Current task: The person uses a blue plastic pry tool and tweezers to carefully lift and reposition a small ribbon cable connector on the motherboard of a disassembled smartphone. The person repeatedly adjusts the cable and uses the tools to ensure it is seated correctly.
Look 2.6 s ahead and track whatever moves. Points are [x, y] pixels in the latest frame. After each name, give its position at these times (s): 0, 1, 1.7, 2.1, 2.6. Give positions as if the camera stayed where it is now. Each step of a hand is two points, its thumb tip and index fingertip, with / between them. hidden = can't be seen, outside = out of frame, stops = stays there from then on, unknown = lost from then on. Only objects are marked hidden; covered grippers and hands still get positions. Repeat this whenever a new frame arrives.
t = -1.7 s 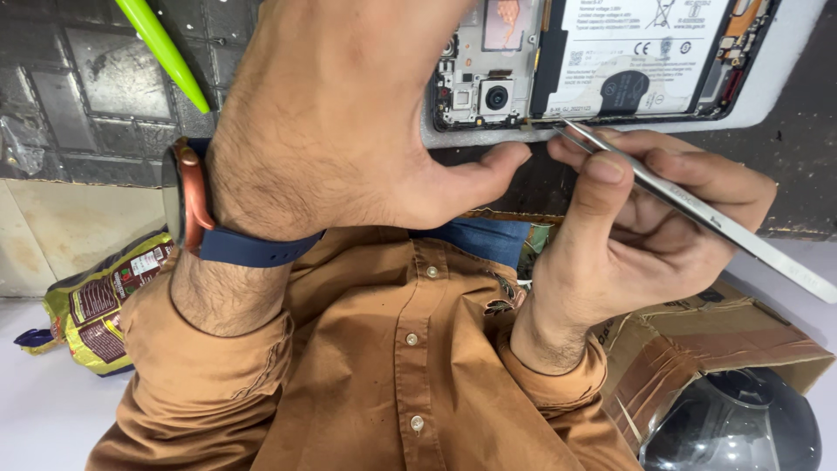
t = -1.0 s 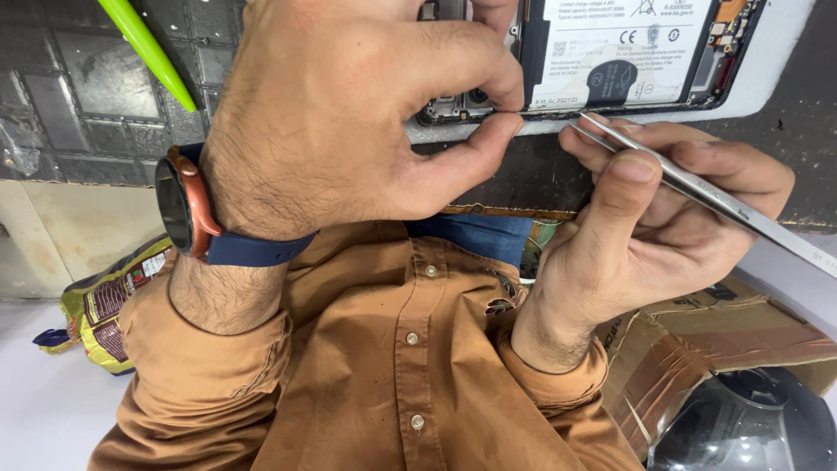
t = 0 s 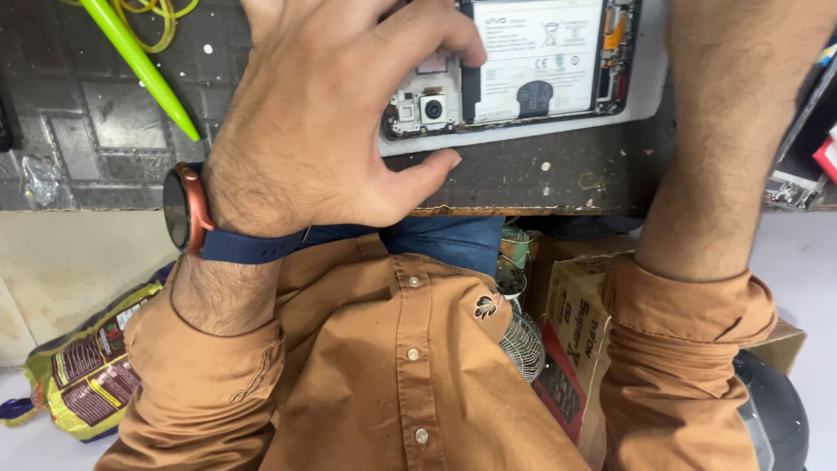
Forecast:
blue plastic pry tool with blade: hidden [802, 44] [662, 189] [650, 165] [642, 193]
left hand: [438, 158]/[445, 76] [428, 154]/[449, 73] [437, 170]/[459, 115] [430, 148]/[470, 37] [441, 153]/outside
right hand: outside [754, 89]/[773, 81] [554, 147]/[583, 145] [548, 143]/[604, 140] [525, 142]/[591, 160]

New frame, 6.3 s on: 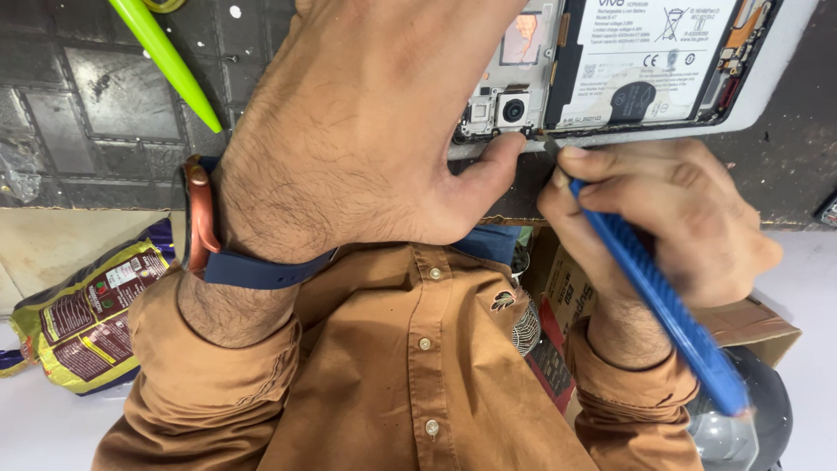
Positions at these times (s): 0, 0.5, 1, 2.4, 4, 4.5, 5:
blue plastic pry tool with blade: [654, 290] [623, 292] [715, 264] [760, 230] [699, 288] [688, 287] [587, 274]
left hand: [468, 139]/outside [468, 135]/outside [467, 138]/outside [479, 144]/outside [501, 150]/outside [513, 141]/outside [492, 148]/outside
right hand: [550, 169]/[596, 185] [536, 160]/[582, 170] [574, 155]/[607, 159] [649, 175]/[673, 169] [555, 166]/[597, 147] [564, 156]/[593, 149] [539, 179]/[565, 192]

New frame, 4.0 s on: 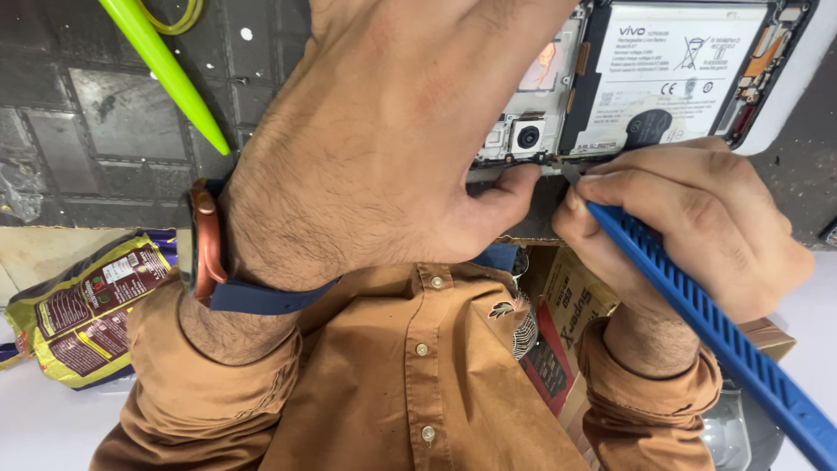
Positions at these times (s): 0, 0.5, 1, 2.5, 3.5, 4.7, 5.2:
blue plastic pry tool with blade: [706, 321] [694, 318] [592, 299] [799, 365] [783, 366] [831, 235] outside
left hand: [509, 172]/outside [521, 164]/outside [499, 170]/outside [571, 241]/[653, 61] [567, 324]/[573, 319] [518, 187]/outside [525, 188]/outside
right hand: [562, 188]/[606, 172] [571, 178]/[602, 174] [545, 199]/[572, 215] [644, 300]/[626, 271] [588, 299]/[624, 320] [568, 178]/[594, 173] [568, 162]/[588, 152]

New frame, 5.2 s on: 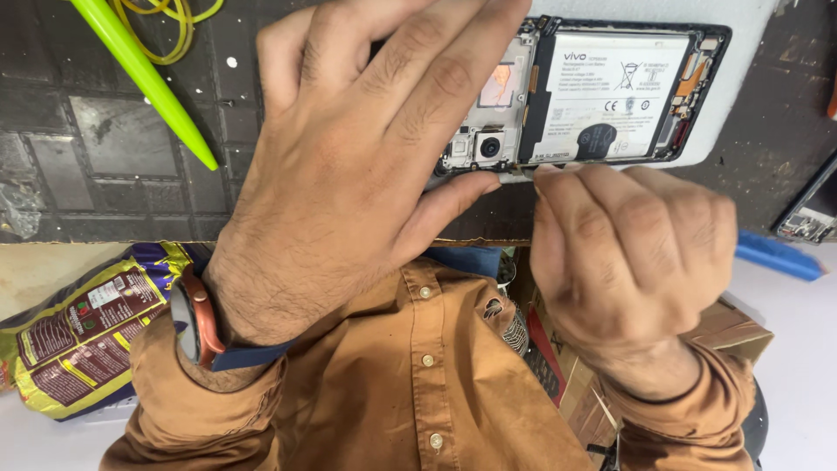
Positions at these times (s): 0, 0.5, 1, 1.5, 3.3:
blue plastic pry tool with blade: [769, 254] [713, 259] [715, 260] [703, 246] [693, 229]
left hand: [493, 190]/[499, 12] [477, 199]/[491, 16] [479, 199]/[491, 25] [463, 201]/[481, 29] [465, 179]/[492, 37]
right hand: [530, 166]/[547, 155] [543, 181]/[542, 179] [539, 186]/[541, 184] [537, 178]/[544, 187] [561, 176]/[578, 184]

